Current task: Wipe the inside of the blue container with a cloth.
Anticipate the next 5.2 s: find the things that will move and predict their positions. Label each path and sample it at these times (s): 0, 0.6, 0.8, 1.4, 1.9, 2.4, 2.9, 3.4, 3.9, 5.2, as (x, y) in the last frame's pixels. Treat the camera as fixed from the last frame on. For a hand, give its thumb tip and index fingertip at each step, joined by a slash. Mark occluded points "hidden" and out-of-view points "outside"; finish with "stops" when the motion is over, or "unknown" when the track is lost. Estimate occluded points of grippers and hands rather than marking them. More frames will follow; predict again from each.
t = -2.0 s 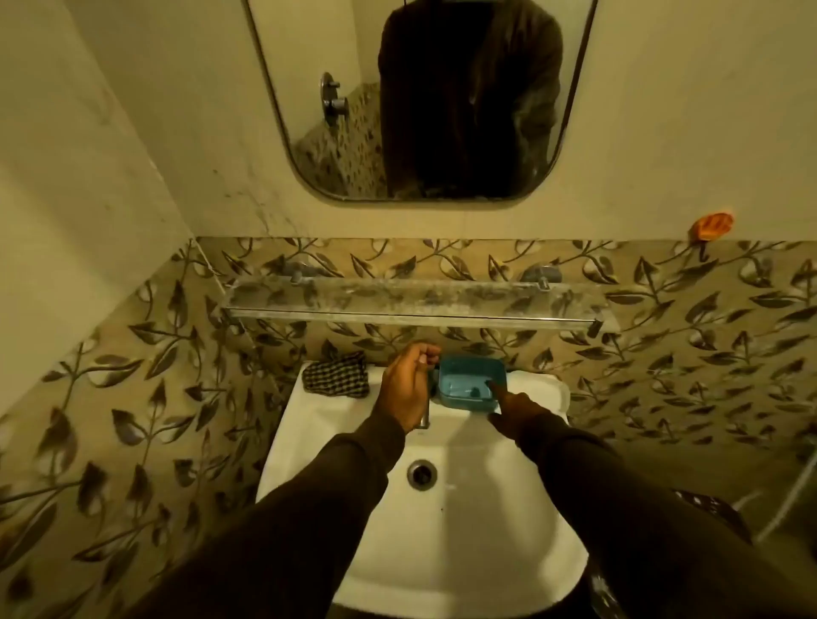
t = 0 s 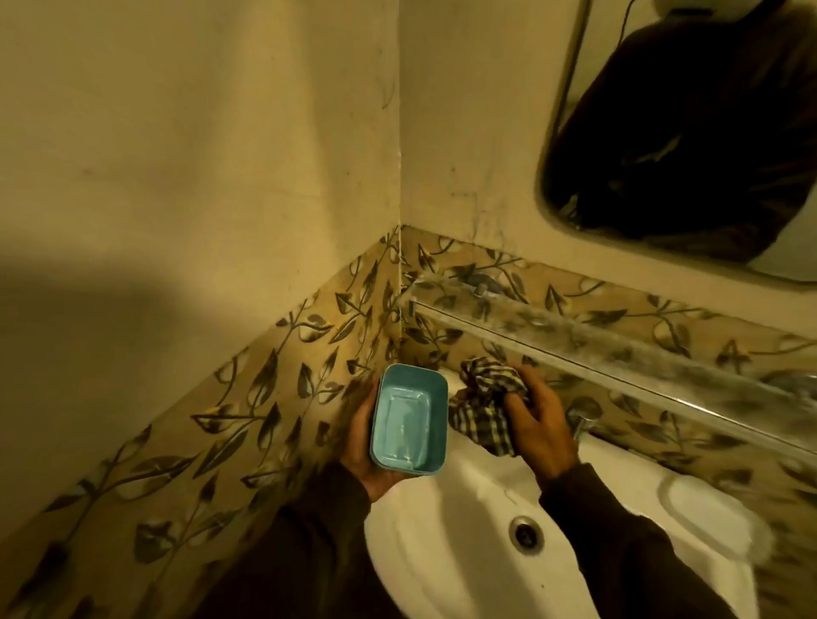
blue plastic container: (410, 420) (592, 430) (631, 419) (661, 408) (677, 376) (690, 358) (699, 340) (742, 396) (716, 357) (703, 364)
checkered cloth: (486, 405) (586, 407) (606, 456) (632, 437) (672, 398) (679, 407) (708, 381) (747, 398) (696, 402) (700, 369)
left hand: (407, 397)/(410, 391) (554, 383)/(610, 399) (580, 367)/(649, 393) (621, 355)/(684, 386) (649, 319)/(687, 336) (638, 304)/(712, 329) (635, 291)/(733, 317) (690, 317)/(778, 352) (692, 293)/(716, 316) (671, 301)/(725, 328)
right hand: (502, 390)/(496, 362) (584, 432)/(576, 387) (618, 486)/(588, 445) (649, 468)/(633, 430) (665, 414)/(678, 367) (671, 377)/(647, 364) (727, 370)/(724, 335) (772, 382)/(765, 327) (697, 416)/(696, 366) (717, 348)/(688, 301)

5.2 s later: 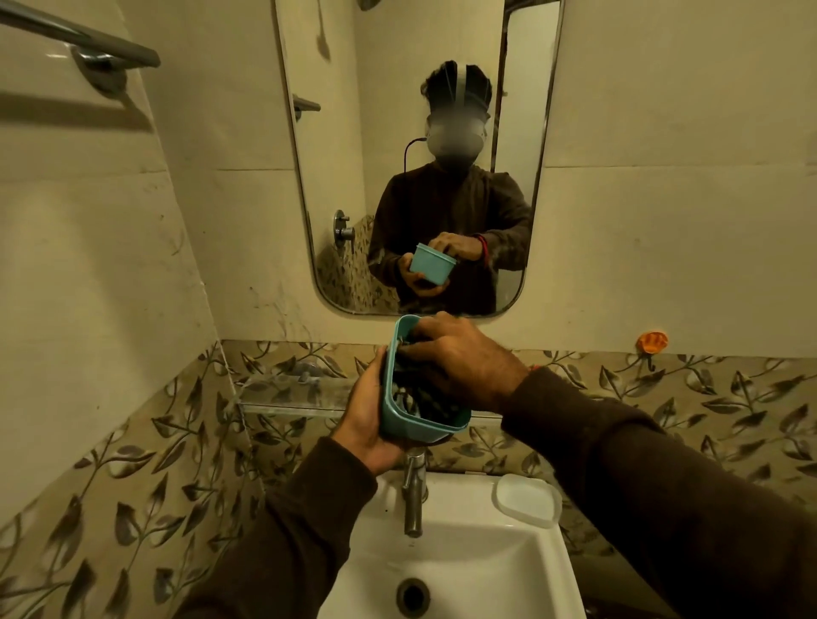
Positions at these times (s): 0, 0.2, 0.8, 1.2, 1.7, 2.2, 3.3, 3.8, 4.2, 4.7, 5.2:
blue plastic container: (424, 382) (426, 365) (424, 360) (418, 362) (420, 360) (417, 353) (415, 360) (406, 349) (403, 359) (414, 366) (351, 345)
checkered cloth: (420, 385) (426, 368) (417, 393) (413, 407) (410, 347) (405, 368) (414, 412) (389, 340) (384, 423) (406, 439) (473, 351)
left hand: (391, 347)/(431, 355) (386, 332)/(430, 340) (387, 328)/(414, 332) (380, 331)/(429, 344) (374, 337)/(423, 336) (376, 337)/(428, 337) (371, 326)/(416, 337) (353, 324)/(405, 320) (367, 337)/(421, 348) (388, 336)/(418, 349) (310, 320)/(342, 325)
right hand: (412, 369)/(394, 345) (426, 352)/(410, 320) (419, 412)/(411, 383) (402, 395)/(386, 392) (396, 326)/(405, 294) (412, 387)/(390, 350) (404, 379)/(423, 397) (410, 323)/(409, 328) (387, 411)/(368, 392) (408, 414)/(397, 398) (483, 312)/(465, 326)

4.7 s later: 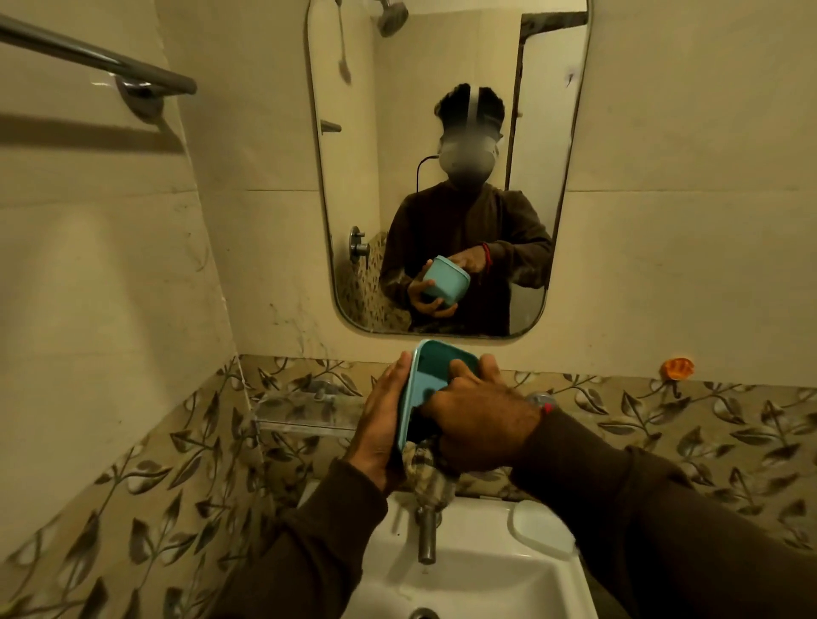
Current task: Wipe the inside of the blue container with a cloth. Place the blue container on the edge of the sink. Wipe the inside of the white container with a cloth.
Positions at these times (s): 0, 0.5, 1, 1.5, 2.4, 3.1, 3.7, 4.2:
blue plastic container: (434, 389) (371, 366) (338, 390) stops
checkered cloth: (428, 466) (496, 376) (516, 447) (538, 469) (581, 559) (583, 520) (478, 476) (436, 496)
shallow white container: (544, 528) (544, 528) (544, 528) (544, 528) (544, 528) (538, 511) (461, 496) (423, 484)
left hand: (409, 358)/(438, 371) (330, 339)/(361, 344) (305, 372)/(319, 375) (316, 380)/(301, 368) (518, 520)/(515, 517) (518, 508)/(524, 515) (440, 454)/(475, 459) (404, 419)/(454, 431)
right hand: (430, 440)/(418, 422) (507, 336)/(489, 350) (535, 379)/(495, 404) (549, 421)/(515, 440) (588, 555)/(588, 541) (586, 516)/(598, 500) (480, 467)/(484, 447) (440, 493)/(413, 476)

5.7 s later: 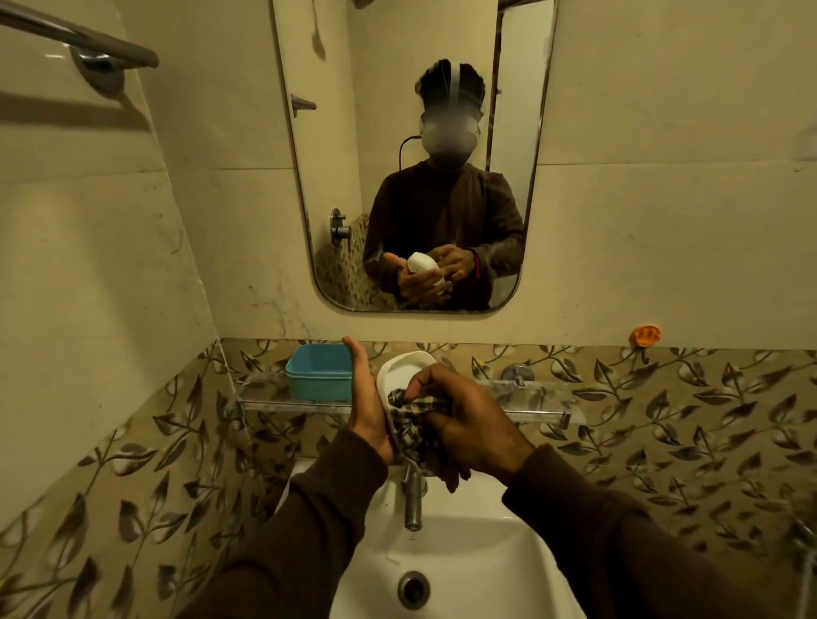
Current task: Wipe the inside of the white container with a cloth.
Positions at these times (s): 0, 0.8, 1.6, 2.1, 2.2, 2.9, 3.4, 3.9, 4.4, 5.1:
checkered cloth: (423, 431) (426, 377) (443, 392) (438, 391) (431, 405) (429, 431) (431, 359) (423, 435) (429, 370) (433, 388)
shallow white container: (407, 393) (421, 395) (451, 417) (430, 405) (423, 391) (429, 377) (449, 397) (425, 376) (446, 404) (426, 349)
left hand: (359, 334)/(443, 366) (404, 337)/(452, 348) (417, 342)/(469, 368) (414, 336)/(457, 361) (403, 334)/(454, 366) (404, 321)/(438, 356) (414, 332)/(460, 332) (402, 337)/(449, 348) (410, 331)/(467, 346) (385, 303)/(432, 311)
right hand: (424, 410)/(407, 394) (428, 365)/(430, 352) (441, 393)/(433, 355) (448, 424)/(440, 370) (434, 437)/(425, 388) (420, 436)/(417, 416) (436, 334)/(438, 321) (428, 414)/(404, 404) (434, 373)/(425, 352) (416, 395)/(421, 375)

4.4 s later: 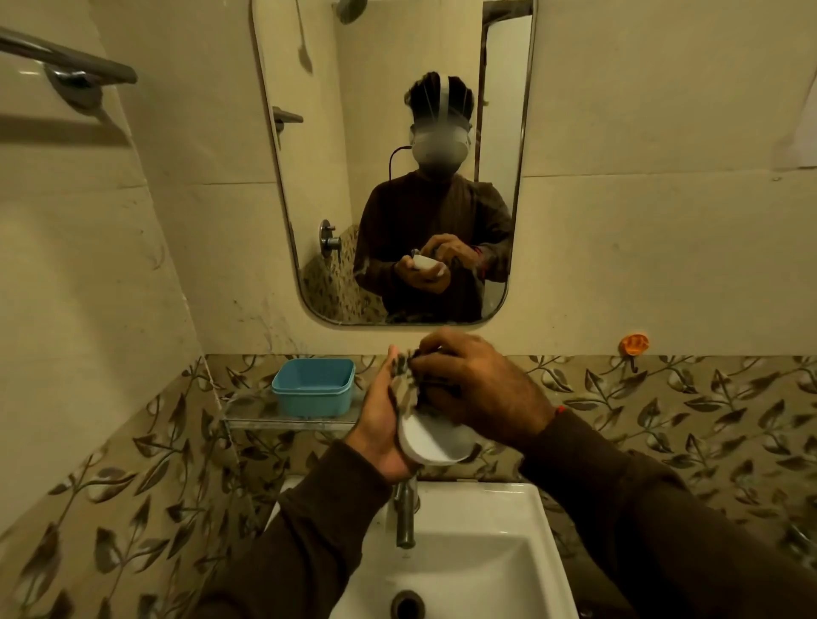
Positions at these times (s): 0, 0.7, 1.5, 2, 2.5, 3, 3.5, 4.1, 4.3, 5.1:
checkered cloth: (415, 387) (420, 405) (436, 347) (443, 355) (438, 356) (422, 341) (422, 398) (442, 353) (448, 349) (434, 385)
shallow white container: (434, 421) (412, 365) (437, 381) (445, 391) (439, 393) (427, 373) (420, 364) (440, 388) (441, 385) (428, 361)
left hand: (397, 346)/(454, 361) (371, 319)/(419, 325) (393, 312)/(450, 328) (403, 320)/(451, 335) (409, 317)/(451, 336) (392, 308)/(438, 316) (386, 312)/(436, 318) (410, 314)/(455, 329) (407, 311)/(456, 321) (395, 306)/(448, 318)
right hand: (420, 390)/(411, 368) (403, 413)/(407, 391) (420, 342)/(420, 333) (427, 344)/(434, 334) (430, 349)/(433, 337) (415, 351)/(423, 326) (414, 409)/(413, 397) (426, 343)/(430, 336) (433, 338)/(445, 333) (417, 393)/(418, 379)

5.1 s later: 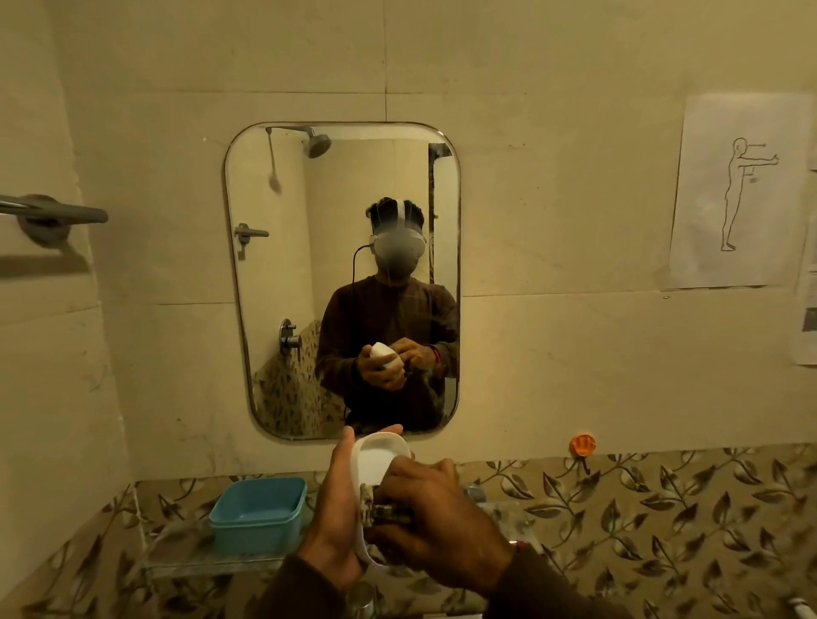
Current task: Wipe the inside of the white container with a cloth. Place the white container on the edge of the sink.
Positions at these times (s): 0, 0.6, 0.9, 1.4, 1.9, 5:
checkered cloth: (383, 517) (386, 513) (386, 541) (455, 562) outside outside
shallow white container: (379, 485) (377, 489) (380, 490) (349, 520) (370, 516) (404, 528)
left hand: (345, 428)/(399, 436) (349, 435)/(394, 438) (345, 442)/(391, 444) (293, 488)/(331, 492) (322, 498)/(343, 492) outside
right hand: (365, 529)/(367, 510) (374, 514)/(375, 479) (371, 539)/(370, 521) (444, 532)/(429, 518) (403, 573)/(412, 530) outside

